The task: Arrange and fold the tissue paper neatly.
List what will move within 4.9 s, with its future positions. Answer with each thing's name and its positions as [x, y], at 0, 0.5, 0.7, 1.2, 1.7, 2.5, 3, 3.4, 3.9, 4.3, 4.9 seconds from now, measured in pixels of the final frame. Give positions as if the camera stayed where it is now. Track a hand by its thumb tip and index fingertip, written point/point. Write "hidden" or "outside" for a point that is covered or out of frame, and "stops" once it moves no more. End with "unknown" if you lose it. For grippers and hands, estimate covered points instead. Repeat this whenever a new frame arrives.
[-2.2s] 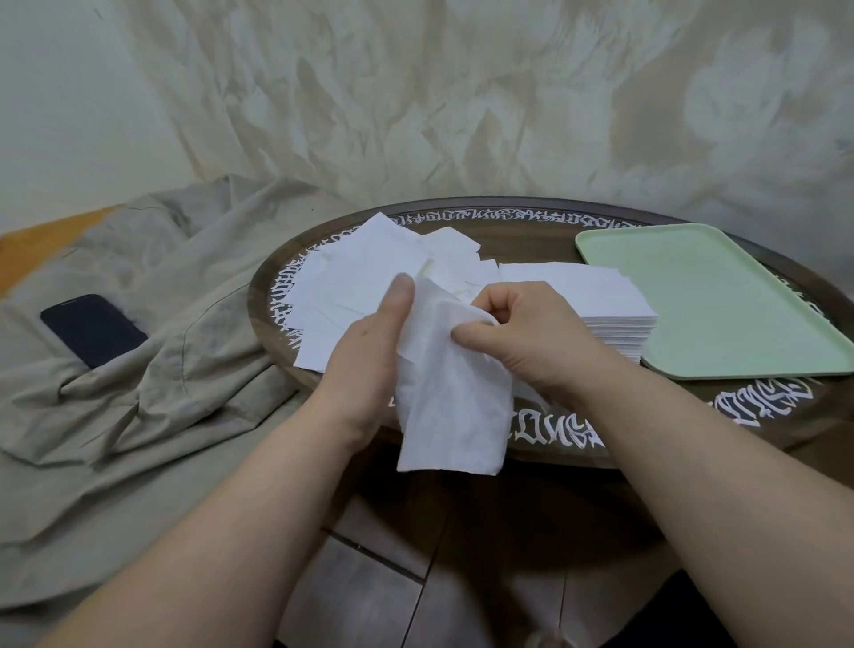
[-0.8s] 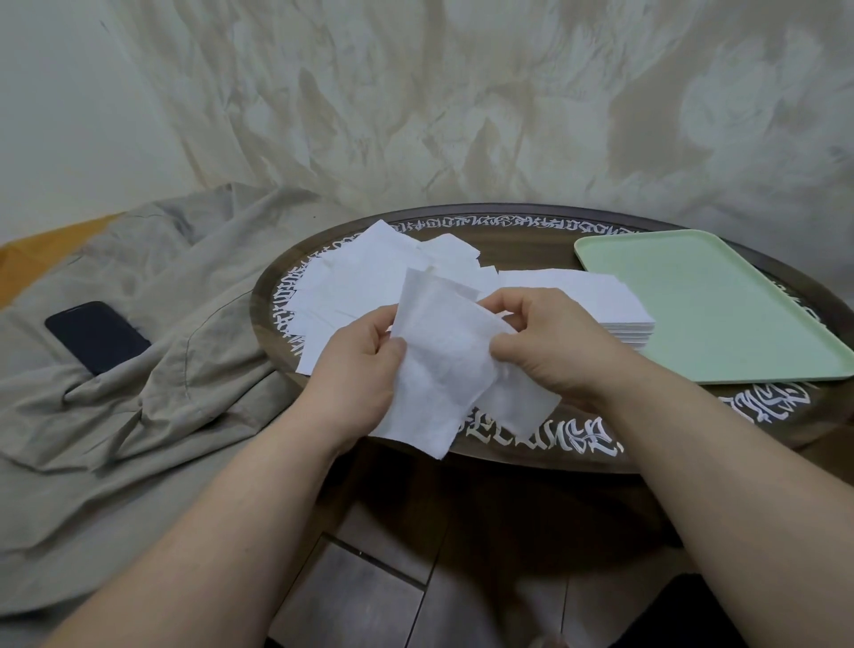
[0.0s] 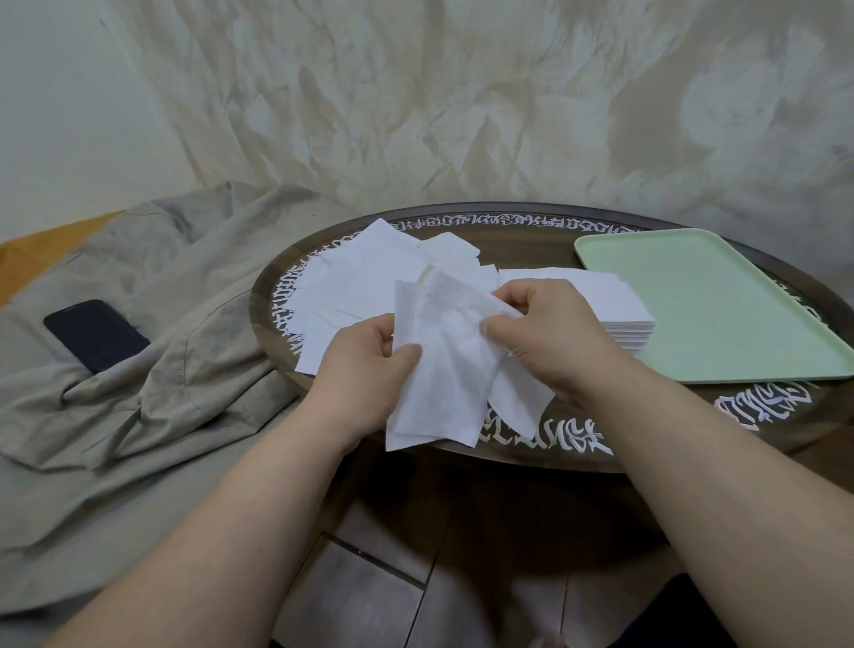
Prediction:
small set of folded white tissues: [454, 361] [449, 358] [453, 350] [406, 336] [436, 363] [447, 359] [446, 362] [447, 362] [445, 364] [436, 365] [436, 385]
left hand: [410, 345]/[437, 333] [400, 345]/[417, 331] [411, 348]/[414, 335] [376, 334]/[374, 337] [414, 338]/[424, 318] [404, 315]/[425, 317] [406, 311]/[428, 318] [408, 312]/[430, 318] [413, 316]/[434, 320] [413, 327]/[436, 336] [429, 341]/[436, 333]
right hand: [493, 322]/[477, 321] [506, 304]/[490, 290] [516, 298]/[500, 280] [523, 258]/[522, 243] [450, 342]/[451, 335] [445, 334]/[440, 322] [443, 336]/[438, 323] [442, 335]/[440, 322] [437, 334]/[437, 326] [456, 303]/[466, 275] [444, 306]/[444, 308]

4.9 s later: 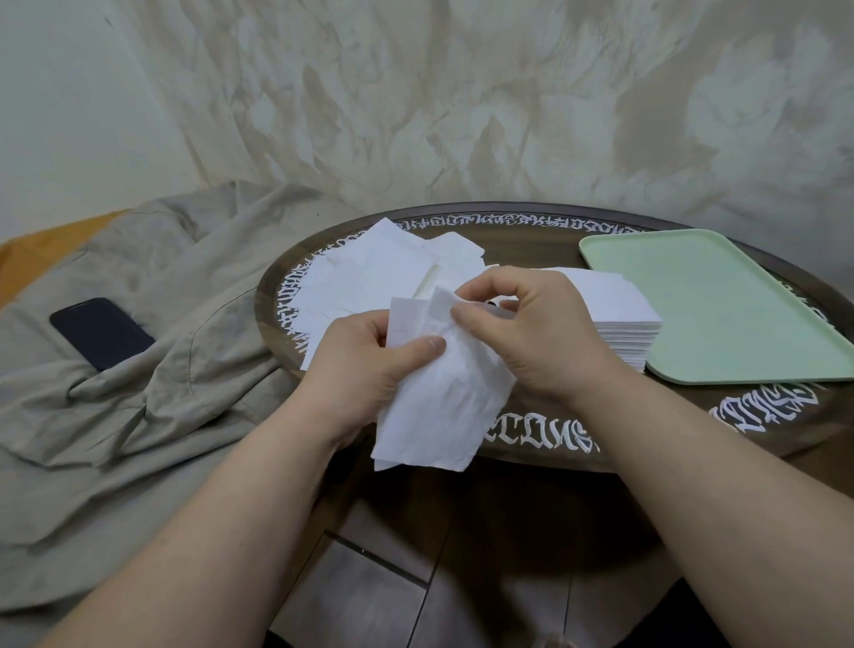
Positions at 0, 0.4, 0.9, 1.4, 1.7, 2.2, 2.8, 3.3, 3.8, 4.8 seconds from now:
small set of folded white tissues: [443, 383] [426, 377] [448, 371] [456, 377] [457, 376] [445, 365] [452, 344] [471, 349] [520, 406] [523, 417]
tall neat stack of white tissues: [617, 313] [617, 313] [617, 313] [617, 313] [617, 313] [617, 313] [617, 313] [617, 313] [617, 313] [562, 281]
left hand: [436, 340]/[443, 332] [421, 324]/[431, 328] [402, 309]/[430, 323] [434, 321]/[460, 327] [434, 316]/[460, 328] [423, 305]/[454, 316] [408, 327]/[413, 327] [414, 340]/[429, 349] [477, 401]/[465, 403] [507, 320]/[530, 272]
right hand: [452, 306]/[453, 307] [450, 297]/[455, 303] [455, 310]/[461, 311] [458, 306]/[461, 310] [459, 304]/[462, 307] [452, 315]/[457, 309] [479, 349]/[491, 355] [528, 353]/[535, 360] [603, 399]/[603, 358] [584, 309]/[562, 267]

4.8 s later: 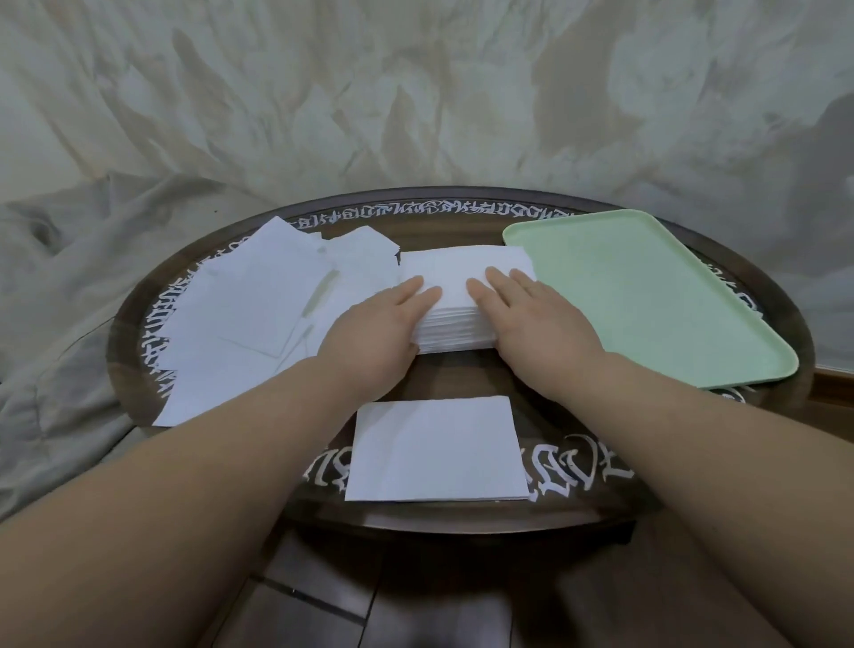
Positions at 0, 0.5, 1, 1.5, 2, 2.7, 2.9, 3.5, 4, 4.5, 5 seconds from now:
small set of folded white tissues: [436, 449] [430, 447] [421, 452] [407, 432] [325, 519] stops
tall neat stack of white tissues: [462, 294] [480, 292] stops
loose bunch of white tissues: hidden hidden hidden hidden [258, 336] [245, 357] [220, 344] [155, 318] [166, 325] [248, 341] [218, 341]
left hand: [415, 336]/[438, 277] [395, 458]/[406, 411] [398, 457]/[406, 398] [382, 433]/[393, 385] [292, 416]/[283, 350] [251, 382]/[215, 327] [195, 362]/[171, 326] [30, 280]/[129, 273] [169, 328]/[179, 305] [207, 337]/[214, 328] [231, 356]/[252, 334]
right hand: [498, 318]/[471, 270] [461, 458]/[476, 433] [453, 470]/[442, 407] [446, 439]/[440, 381] [324, 403]/[329, 348] [260, 339]/[285, 341] [269, 326]/[276, 327] [230, 326]/[239, 315] [265, 313]/[272, 308] [371, 300]/[375, 292] [253, 302]/[295, 246]

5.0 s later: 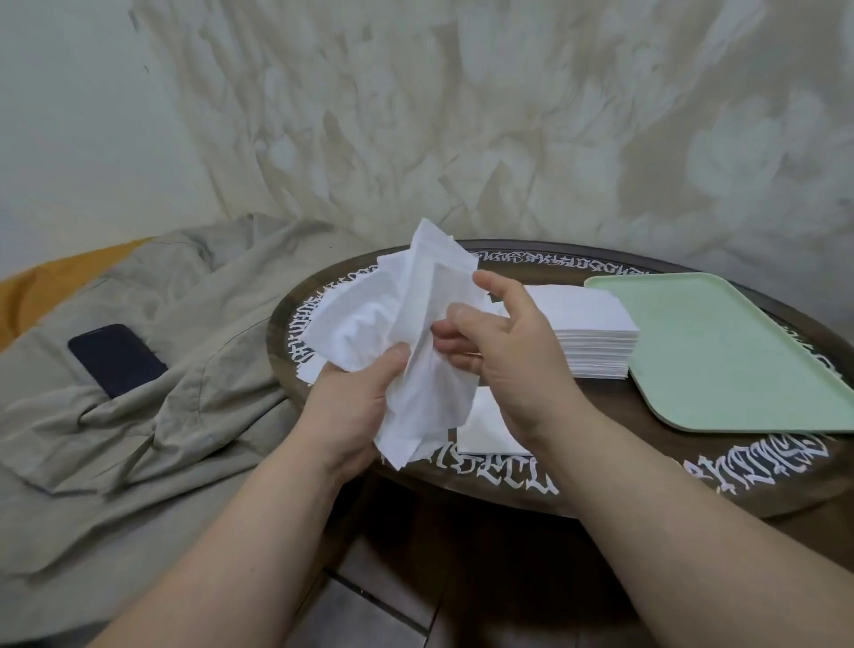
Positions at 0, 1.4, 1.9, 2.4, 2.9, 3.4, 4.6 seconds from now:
loose bunch of white tissues: [411, 334] [420, 353] [422, 358] [420, 356] [416, 357] [418, 358] [426, 366]
left hand: [407, 348]/[415, 336] [390, 341]/[392, 331] [404, 346]/[397, 329] [412, 351]/[406, 328] [413, 343]/[410, 327] [401, 345]/[398, 329] [396, 338]/[400, 326]
right hand: [445, 309]/[466, 274] [476, 336]/[478, 326] [482, 336]/[468, 281] [459, 337]/[465, 338] [452, 341]/[457, 370] [466, 312]/[481, 291] [457, 351]/[462, 366]

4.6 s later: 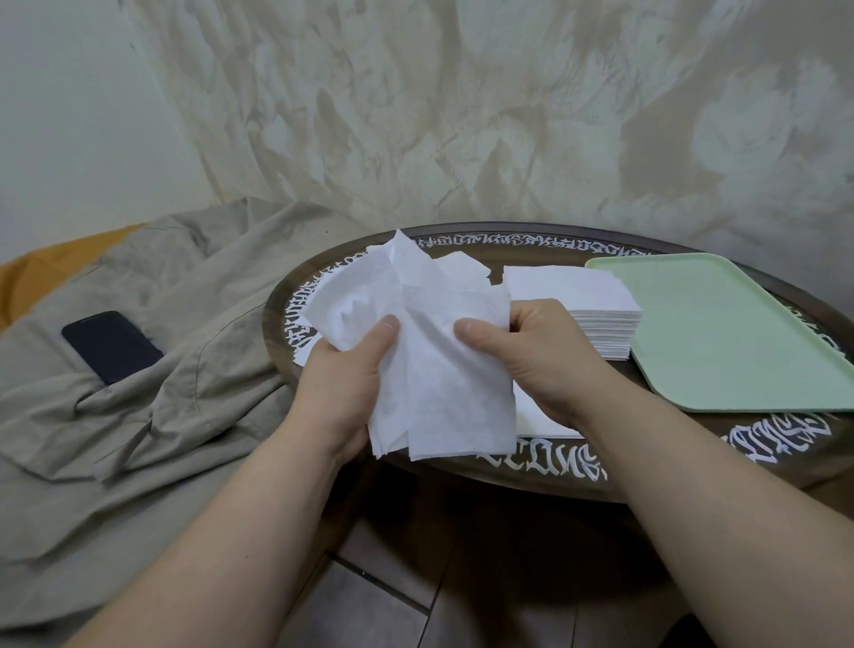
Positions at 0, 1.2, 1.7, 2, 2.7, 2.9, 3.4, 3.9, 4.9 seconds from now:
loose bunch of white tissues: [424, 347] [411, 338] [394, 332] [407, 343] [425, 339] stops
left hand: [393, 319]/[397, 307] [405, 320]/[402, 305] [411, 328]/[402, 315] [433, 337]/[429, 321] [433, 322]/[426, 302] [422, 323]/[421, 301] [427, 323]/[425, 303] [422, 328]/[416, 304] [427, 335]/[414, 308]
right hand: [456, 331]/[461, 347] [427, 316]/[455, 244] [463, 282]/[425, 295] [422, 342]/[427, 291] [440, 322]/[447, 307] [451, 328]/[453, 316] [447, 325]/[450, 316] [446, 325]/[449, 315] [472, 299]/[482, 251]

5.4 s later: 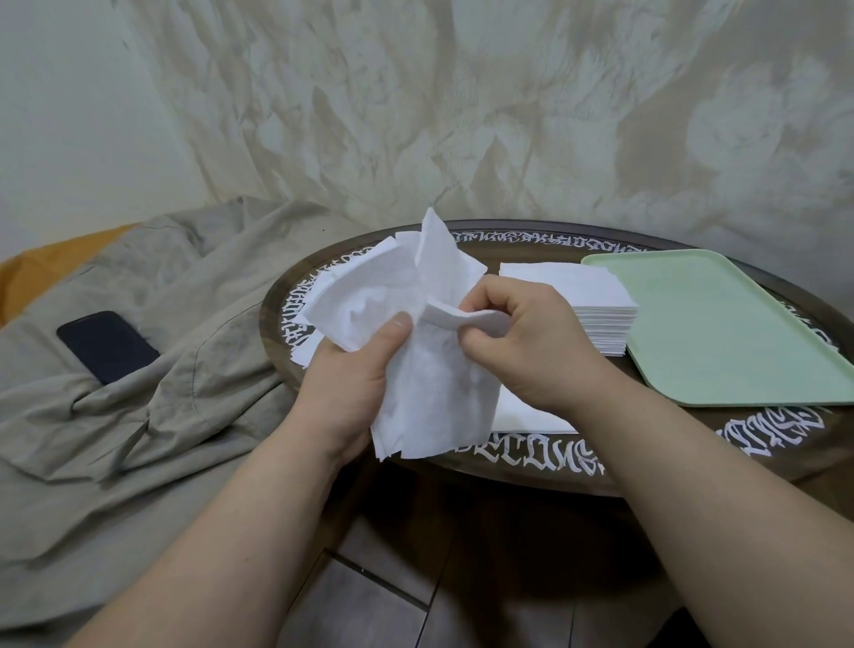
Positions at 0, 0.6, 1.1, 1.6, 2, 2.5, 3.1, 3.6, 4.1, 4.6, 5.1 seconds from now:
loose bunch of white tissues: [416, 341] [398, 337] [411, 326] [427, 348] [418, 364] [362, 322] [432, 368] [447, 384] [448, 385] [447, 384] [425, 363]
left hand: [410, 321]/[413, 301] [376, 316]/[380, 304] [377, 310]/[377, 300] [412, 285]/[467, 317] [395, 298]/[449, 321] [361, 288]/[359, 305] [412, 326]/[424, 331] [427, 335]/[439, 353] [439, 342]/[446, 358] [437, 349]/[451, 342] [392, 324]/[411, 324]
right hand: [463, 331]/[464, 337] [511, 322]/[495, 326] [516, 311]/[509, 329] [454, 337]/[433, 335] [454, 374]/[429, 388] [527, 288]/[507, 292] [468, 339]/[440, 344] [459, 329]/[457, 334] [456, 330]/[454, 330] [454, 326]/[448, 317] [473, 334]/[474, 341]

